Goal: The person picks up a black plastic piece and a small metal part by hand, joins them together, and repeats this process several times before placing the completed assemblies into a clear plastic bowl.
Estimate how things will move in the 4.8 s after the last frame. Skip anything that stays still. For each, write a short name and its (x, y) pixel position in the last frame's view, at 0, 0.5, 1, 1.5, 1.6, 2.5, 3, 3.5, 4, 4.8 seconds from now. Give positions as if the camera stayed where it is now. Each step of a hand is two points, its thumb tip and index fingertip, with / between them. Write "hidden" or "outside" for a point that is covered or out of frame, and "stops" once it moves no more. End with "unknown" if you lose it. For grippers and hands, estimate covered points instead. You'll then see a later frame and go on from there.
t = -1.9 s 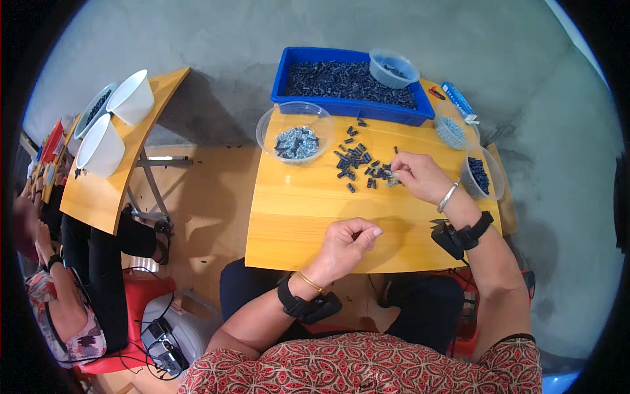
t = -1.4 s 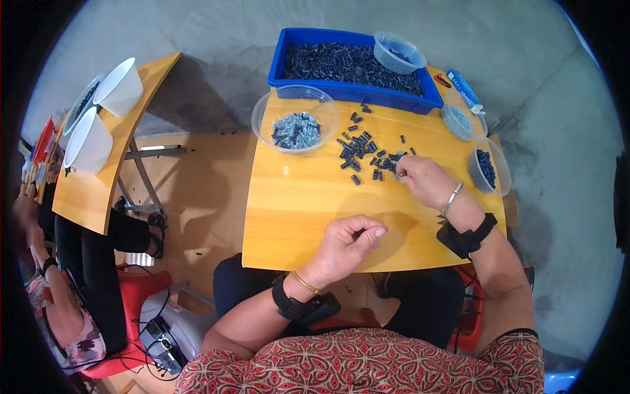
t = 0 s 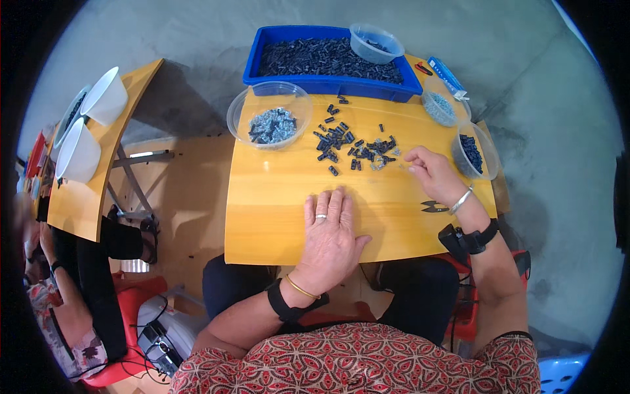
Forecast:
small metal part: hidden hidden hidden hidden hidden hidden (329, 183) (346, 188) (367, 194) (357, 211)
left hand: (363, 239)/(349, 199) (364, 240)/(351, 200) (364, 240)/(357, 206) (364, 239)/(361, 214) (364, 239)/(362, 215) (354, 214)/(356, 214) (349, 222)/(353, 226) (328, 203)/(339, 202) (331, 203)/(345, 193) (351, 214)/(357, 201)
right hand: (411, 170)/(408, 161) (391, 188)/(391, 185) (373, 163)/(371, 156) (369, 168)/(368, 159) (368, 166)/(366, 158) (362, 211)/(356, 205) (345, 184)/(338, 177) (332, 187)/(335, 182) (372, 197)/(372, 192) (363, 211)/(357, 205)

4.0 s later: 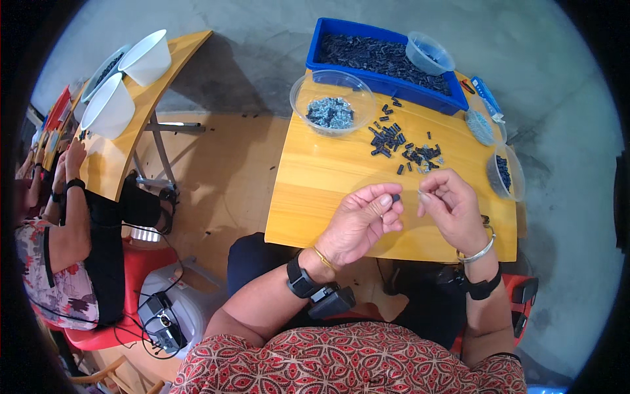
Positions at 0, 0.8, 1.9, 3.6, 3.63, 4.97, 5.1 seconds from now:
black plastic sleeve: (396, 198) (399, 203) (403, 208) (404, 211) (404, 211) (384, 187) (383, 188)
small metal part: (420, 193) (408, 207) (415, 207) (406, 212) (407, 212) hidden hidden
left hand: (386, 196)/(400, 188) (402, 209)/(409, 198) (402, 215)/(402, 207) (398, 212)/(404, 211) (398, 212)/(404, 211) (382, 192)/(386, 189) (380, 192)/(385, 189)
right hand: (424, 196)/(425, 192) (414, 208)/(409, 201) (420, 205)/(420, 202) (415, 210)/(412, 207) (414, 211)/(411, 207) (424, 159)/(424, 157) (420, 159)/(421, 157)

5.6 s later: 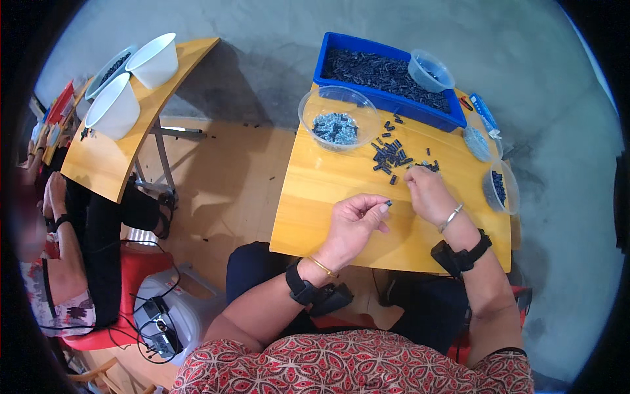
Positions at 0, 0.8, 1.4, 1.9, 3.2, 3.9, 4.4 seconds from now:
black plastic sleeve: (389, 203) (441, 299) (437, 309) (436, 313) (413, 238) hidden hidden
small black plastic insert: hidden (457, 303) (447, 313) (439, 313) hidden hidden hidden
left hand: (385, 208)/(389, 203) (432, 302)/(443, 292) (428, 310)/(437, 303) (431, 314)/(439, 309) (409, 243)/(411, 239) (405, 241)/(404, 242) (403, 244)/(401, 247)
right hand: (412, 183)/(412, 179) (470, 303)/(467, 299) (458, 312)/(458, 311) (447, 312)/(448, 313) (418, 248)/(419, 246) (423, 215)/(416, 212) (415, 215)/(409, 215)

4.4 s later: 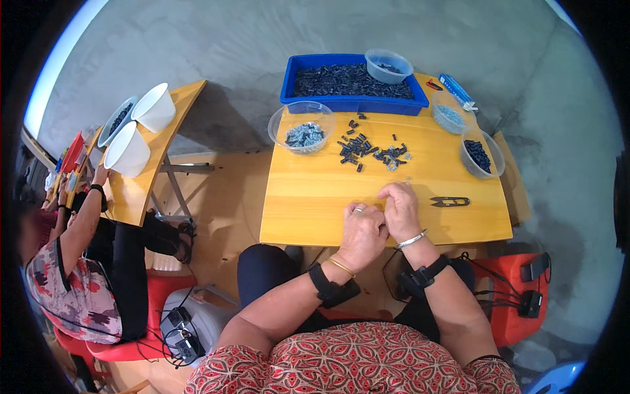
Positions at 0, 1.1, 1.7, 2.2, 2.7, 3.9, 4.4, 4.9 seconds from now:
black plastic sleeve: (359, 167) (359, 167) (359, 167) (359, 167) (359, 167) (359, 167) (358, 168) (365, 194)
left hand: (383, 225)/(382, 228) (386, 217)/(382, 221) (392, 229)/(394, 236) (393, 235)/(394, 237) (376, 220)/(382, 224) (371, 211)/(373, 197) (363, 208)/(371, 200) (363, 207)/(371, 205)
right hand: (391, 197)/(384, 197) (404, 193)/(400, 192) (412, 236)/(413, 231) (417, 235)/(417, 224) (493, 151)/(495, 145) (400, 162)/(398, 158) (373, 167)/(366, 163) (375, 199)/(374, 194)

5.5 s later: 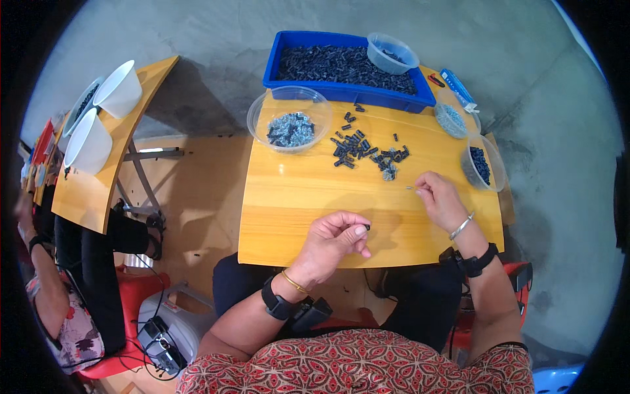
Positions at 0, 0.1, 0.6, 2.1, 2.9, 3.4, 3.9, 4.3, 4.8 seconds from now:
black plastic sleeve: (366, 227) (367, 227) (384, 247) (413, 316) (391, 259) (362, 228) (362, 229) (362, 229) (367, 238)
small metal part: (411, 187) (410, 188) (419, 229) (414, 305) hidden hidden hidden hidden hidden
left hand: (361, 229)/(368, 225) (361, 229)/(368, 225) (376, 245)/(387, 238) (401, 300)/(409, 294) (381, 256)/(386, 253) (356, 229)/(361, 221) (357, 231)/(363, 223) (357, 231)/(363, 223) (361, 236)/(368, 230)
right hand: (421, 191)/(422, 187) (416, 191)/(417, 187) (421, 231)/(425, 228) (425, 310)/(424, 305) (391, 276)/(403, 237) (377, 171)/(379, 169) (354, 154)/(357, 154) (357, 159)/(358, 157) (409, 217)/(410, 214)

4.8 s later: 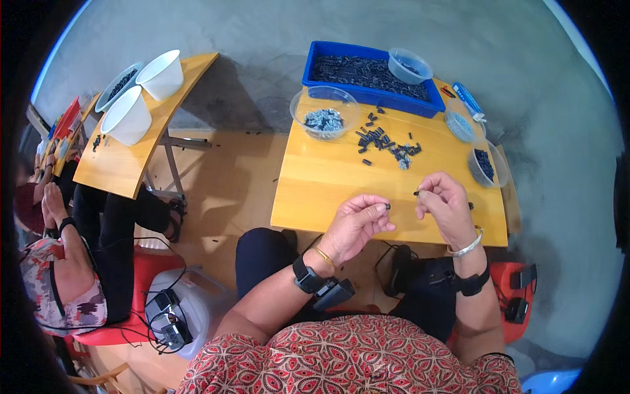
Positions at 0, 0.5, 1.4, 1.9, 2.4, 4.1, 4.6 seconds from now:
black plastic sleeve: (387, 206) (421, 253) (419, 251) (420, 250) (410, 242) (400, 215) (400, 214)
small black plastic insert: (416, 193) (438, 257) (433, 257) (429, 254) (414, 242) (403, 215) (404, 214)
left hand: (381, 207)/(387, 202) (411, 249)/(422, 245) (411, 250)/(423, 243) (410, 249)/(419, 243) (403, 241)/(409, 237) (402, 216)/(402, 212) (401, 217)/(400, 215)
right hand: (422, 192)/(423, 189) (446, 262)/(446, 255) (442, 262)/(442, 255) (438, 257)/(436, 250) (422, 243)/(418, 235) (409, 221)/(409, 219) (421, 218)/(419, 214)

